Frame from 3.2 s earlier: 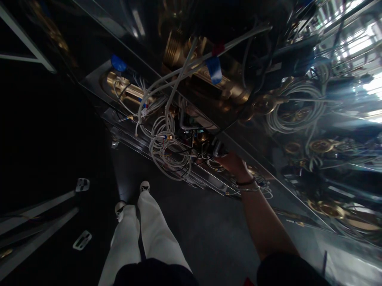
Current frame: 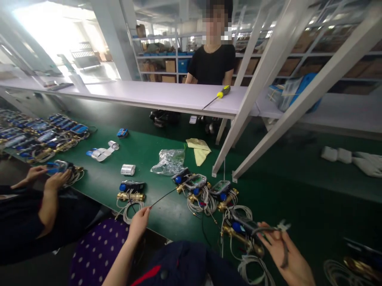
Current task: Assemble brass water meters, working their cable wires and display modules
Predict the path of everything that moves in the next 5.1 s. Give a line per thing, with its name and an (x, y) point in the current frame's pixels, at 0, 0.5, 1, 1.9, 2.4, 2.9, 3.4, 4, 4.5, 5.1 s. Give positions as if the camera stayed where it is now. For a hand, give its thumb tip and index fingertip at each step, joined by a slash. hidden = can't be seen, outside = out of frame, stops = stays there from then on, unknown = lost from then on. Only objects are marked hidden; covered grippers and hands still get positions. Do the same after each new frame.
metal cutting pliers: (277, 238) (207, 213) (208, 218) (204, 224) (245, 240) (236, 256) (226, 242) (214, 229) (205, 221) (200, 231)
brass water meter with cable: (181, 178) (181, 178) (181, 178) (181, 178) (183, 175) (165, 186) (153, 182) (146, 183) stops
brass water meter with cable: (197, 184) (197, 184) (197, 184) (197, 184) (197, 184) (186, 189) (169, 194) stops
left hand: (149, 208)/(152, 208) (172, 200)/(172, 202) (198, 209)/(197, 207) (194, 210)/(195, 214) (183, 181)/(182, 172) (162, 189)/(163, 181) (147, 185)/(150, 177) (179, 211)/(182, 211) (183, 206)/(189, 212) (187, 218)/(188, 230)
right hand: (277, 227)/(276, 235) (201, 216)/(200, 216) (203, 228)/(203, 210) (198, 225)/(199, 219) (236, 235)/(240, 237) (226, 250)/(231, 249) (218, 241)/(221, 238) (208, 232)/(210, 226) (198, 229)/(196, 214) (194, 240)/(190, 220)

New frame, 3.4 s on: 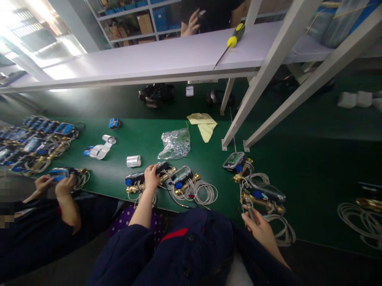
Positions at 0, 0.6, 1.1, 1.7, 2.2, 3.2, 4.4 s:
metal cutting pliers: (249, 211) (237, 203) (232, 203) (230, 214) (234, 210) hidden (274, 204)
brass water meter with cable: (182, 178) (173, 164) stops
brass water meter with cable: (237, 164) (237, 164) (237, 164) (237, 164) (237, 164) (239, 163) (206, 170)
brass water meter with cable: (264, 197) (264, 197) (264, 197) (264, 197) (264, 197) (264, 196) (296, 210)
left hand: (157, 174)/(157, 165) (196, 193)/(199, 191) (209, 196)/(215, 199) (215, 206)/(216, 216) (208, 195)/(212, 196) (237, 167)/(231, 154) (212, 209)/(212, 211)
right hand: (243, 213)/(242, 208) (232, 208)/(230, 200) (228, 214)/(219, 196) (226, 226)/(215, 204) (229, 214)/(226, 208) (258, 193)/(255, 186) (259, 205)/(264, 201)

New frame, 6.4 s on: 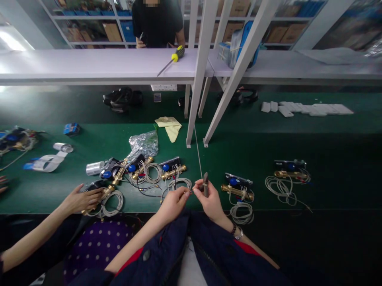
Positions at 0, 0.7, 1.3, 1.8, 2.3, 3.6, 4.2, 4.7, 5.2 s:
metal cutting pliers: (205, 184) (201, 197) (260, 200) (235, 189) hidden (204, 192) (205, 198) (206, 163) (199, 166)
left hand: (188, 193)/(189, 198) (189, 192)/(191, 198) (202, 206)/(204, 199) (211, 196)/(209, 204) (211, 187)/(208, 189) (194, 185)/(195, 189) unknown
right hand: (195, 189)/(196, 185) (194, 204)/(190, 202) (246, 203)/(247, 197) (226, 187)/(228, 185) unknown

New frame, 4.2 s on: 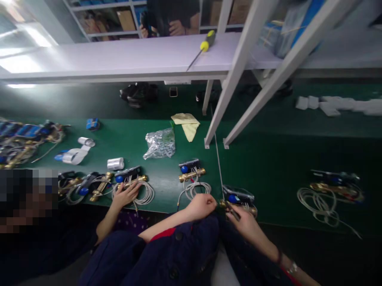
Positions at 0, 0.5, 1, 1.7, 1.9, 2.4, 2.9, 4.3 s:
metal cutting pliers: (232, 211) (228, 167) (221, 170) stops
brass water meter with cable: (191, 169) (191, 169) (191, 169) (191, 169) (191, 169) (187, 178) (183, 179) (182, 178)
thin green seal wire: hidden hidden hidden (195, 176) (223, 158) (206, 174) (199, 170) (189, 176)
right hand: (228, 210)/(226, 208) (222, 167)/(227, 169) (226, 176)/(231, 176) (197, 170)/(195, 169) (206, 168)/(208, 165) (211, 172)/(207, 175) (205, 167)/(203, 170) (193, 171)/(192, 176)

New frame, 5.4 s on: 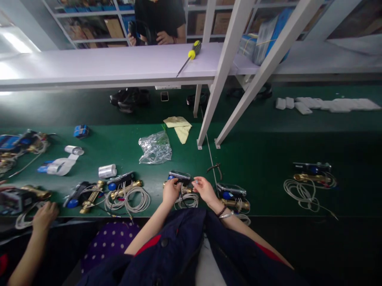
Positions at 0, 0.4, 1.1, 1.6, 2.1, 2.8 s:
left hand: (177, 184)/(177, 181) (173, 182)/(175, 184) (191, 185)/(189, 188) (190, 186)/(188, 190) (187, 187)/(189, 187) (187, 182)/(190, 184)
right hand: (192, 183)/(194, 180) (193, 185)/(194, 181) (194, 183)/(192, 182) (193, 184)/(191, 183) (191, 187)/(191, 184) (186, 182)/(190, 188)

